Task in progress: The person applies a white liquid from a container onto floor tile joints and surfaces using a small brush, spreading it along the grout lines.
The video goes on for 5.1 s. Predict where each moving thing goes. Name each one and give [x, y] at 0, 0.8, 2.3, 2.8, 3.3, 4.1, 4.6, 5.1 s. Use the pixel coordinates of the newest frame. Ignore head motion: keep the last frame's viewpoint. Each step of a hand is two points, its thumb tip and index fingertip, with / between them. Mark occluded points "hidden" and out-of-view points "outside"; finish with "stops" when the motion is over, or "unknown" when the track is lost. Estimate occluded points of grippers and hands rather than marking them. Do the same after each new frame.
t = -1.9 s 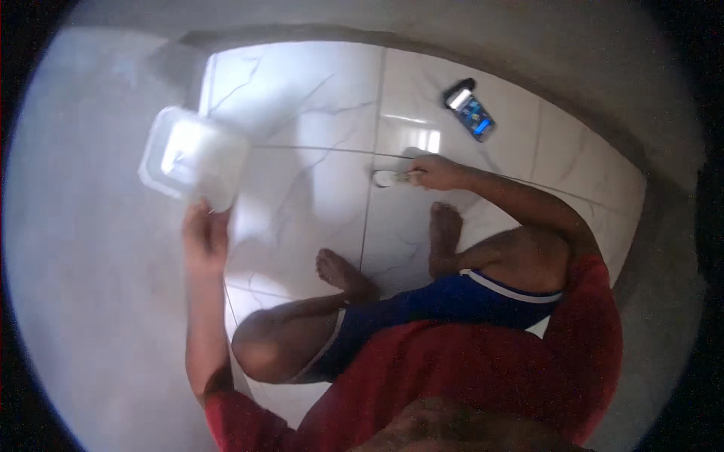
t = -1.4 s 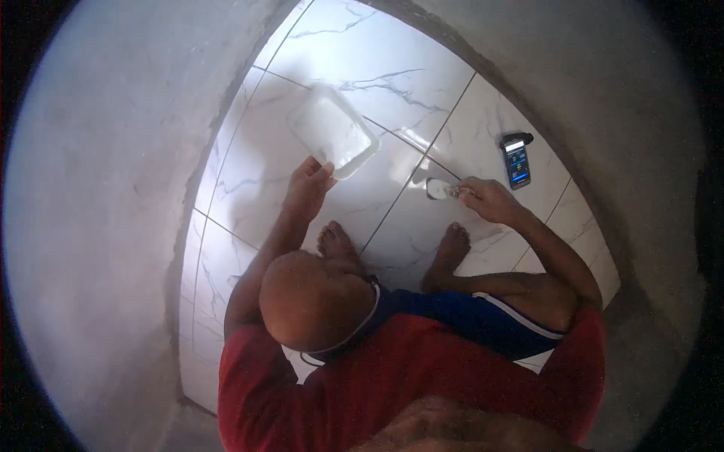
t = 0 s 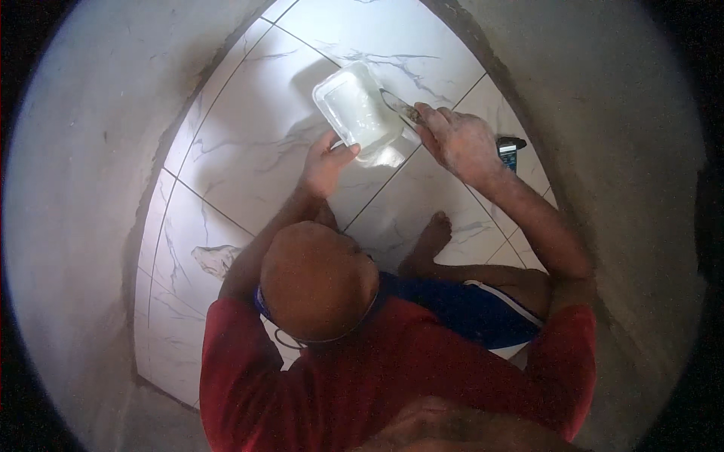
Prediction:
small paint-stained brush: [405, 112] [397, 115] [378, 122] [373, 129] [377, 135] [375, 120] [374, 100] [375, 99]
right hand: [425, 132]/[424, 106] [409, 131]/[410, 110] [389, 136]/[387, 119] [403, 140]/[388, 124] [401, 144]/[389, 132] [407, 134]/[390, 116] [402, 125]/[387, 100] [402, 122]/[390, 99]

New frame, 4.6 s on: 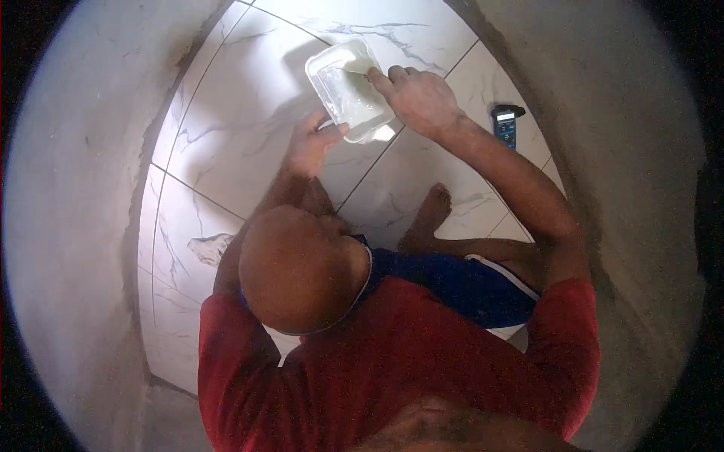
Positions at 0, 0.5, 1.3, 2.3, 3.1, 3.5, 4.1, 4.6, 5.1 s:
small paint-stained brush: [365, 73] [367, 72] [373, 80] [364, 102] [366, 115] [366, 114] [362, 121] [360, 118] [358, 109]
right hand: [397, 98]/[380, 72] [396, 94]/[383, 71] [391, 96]/[389, 81] [388, 113]/[379, 97] [399, 124]/[381, 110] [400, 128]/[382, 112] [392, 129]/[376, 114] [392, 129]/[373, 114] [391, 125]/[372, 103]

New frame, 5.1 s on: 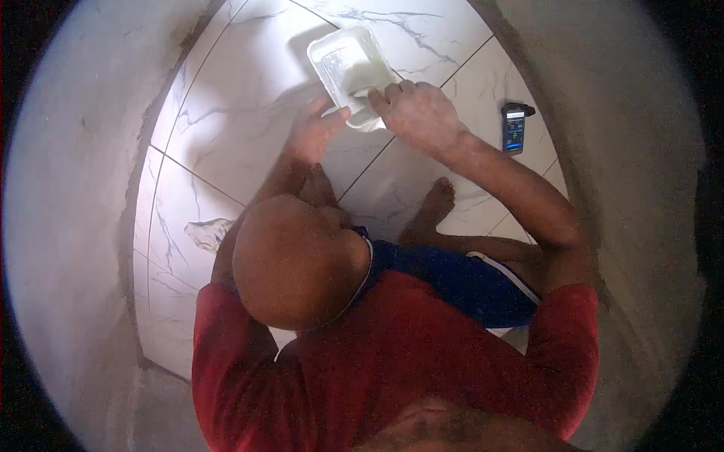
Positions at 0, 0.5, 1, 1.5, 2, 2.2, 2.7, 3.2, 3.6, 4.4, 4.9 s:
small paint-stained brush: [365, 95] [368, 113] [369, 111] [366, 95] [373, 108] [375, 105] [369, 109] [370, 110] [370, 87] [376, 97] [376, 77]
right hand: [398, 114]/[380, 90] [400, 129]/[384, 108] [403, 122]/[388, 105] [393, 117]/[379, 98] [405, 118]/[392, 104] [405, 118]/[393, 105] [404, 119]/[392, 105] [402, 121]/[389, 105] [398, 110]/[383, 89] [405, 115]/[398, 100] [402, 96]/[392, 77]

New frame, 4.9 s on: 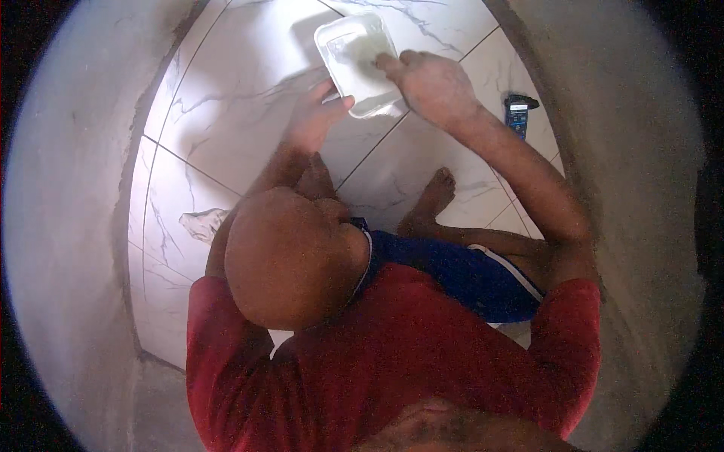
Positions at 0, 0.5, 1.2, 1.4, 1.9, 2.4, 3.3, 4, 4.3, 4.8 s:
small paint-stained brush: [376, 62] [381, 85] [384, 80] [378, 91] [390, 53] [380, 90] [388, 78] [362, 81] [379, 96] [382, 93]
right hand: [403, 83]/[392, 63] [411, 103]/[394, 81] [409, 98]/[400, 80] [401, 103]/[394, 89] [403, 66]/[407, 56] [389, 93]/[397, 89] [405, 95]/[404, 83] [370, 92]/[370, 80] [391, 102]/[390, 91] [394, 101]/[392, 88]

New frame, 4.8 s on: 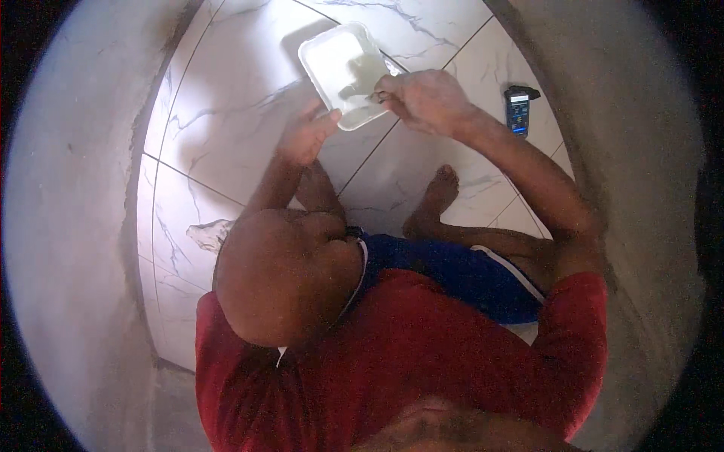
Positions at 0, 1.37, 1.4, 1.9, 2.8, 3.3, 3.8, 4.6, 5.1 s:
white plastic container: [345, 76] [340, 74] [339, 74] [333, 68] [345, 74] [320, 64] [310, 64] [292, 49] [283, 34]
small paint-stained brush: [377, 96] [371, 92] [368, 94] [350, 88] [346, 43] [364, 81] [343, 67] [325, 50] [340, 46]
left hand: [336, 111]/[340, 95] [334, 109]/[337, 96] [333, 109]/[337, 95] [332, 111]/[330, 91] [337, 112]/[334, 90] [323, 105]/[321, 87] [317, 102]/[315, 84] [300, 87]/[296, 72] [304, 72]/[286, 57]
right hand: [389, 103]/[386, 90] [384, 107]/[388, 98] [381, 107]/[386, 99] [357, 95]/[362, 84] [381, 69]/[354, 40] [381, 99]/[374, 79] [382, 96]/[358, 65] [355, 72]/[340, 47] [362, 65]/[358, 35]

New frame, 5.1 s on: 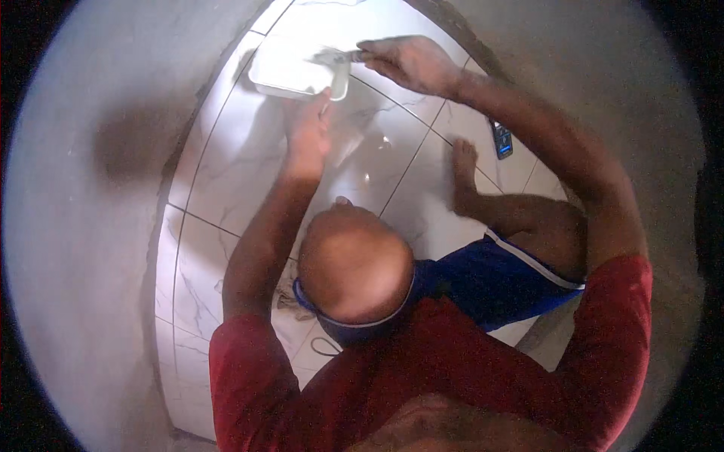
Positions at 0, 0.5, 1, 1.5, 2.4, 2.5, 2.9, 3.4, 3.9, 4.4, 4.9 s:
white plastic container: [300, 68] [268, 61] [246, 45] [264, 23] [284, 28] [291, 23] [289, 21] [292, 22] [289, 21] [293, 23] [289, 29]
small paint-stained brush: [348, 56] [325, 47] [362, 9] [390, 66] [386, 90] [391, 90] [390, 89] [392, 91] stops
left hand: [322, 94]/[304, 90] [307, 79]/[285, 75] [284, 50]/[282, 47] [299, 18]/[289, 29] [316, 20]/[302, 42] [325, 15]/[309, 38] [323, 13]/[306, 35] [326, 13]/[309, 36] [326, 10]/[308, 33] [328, 13]/[311, 36] [322, 17]/[306, 43]
right hand: [368, 65]/[359, 47] [350, 56]/[344, 33] [390, 31]/[381, 21] [407, 81]/[400, 77] [400, 95]/[393, 94] [404, 96]/[397, 94] [404, 94]/[395, 94] [406, 96]/[398, 96] stops

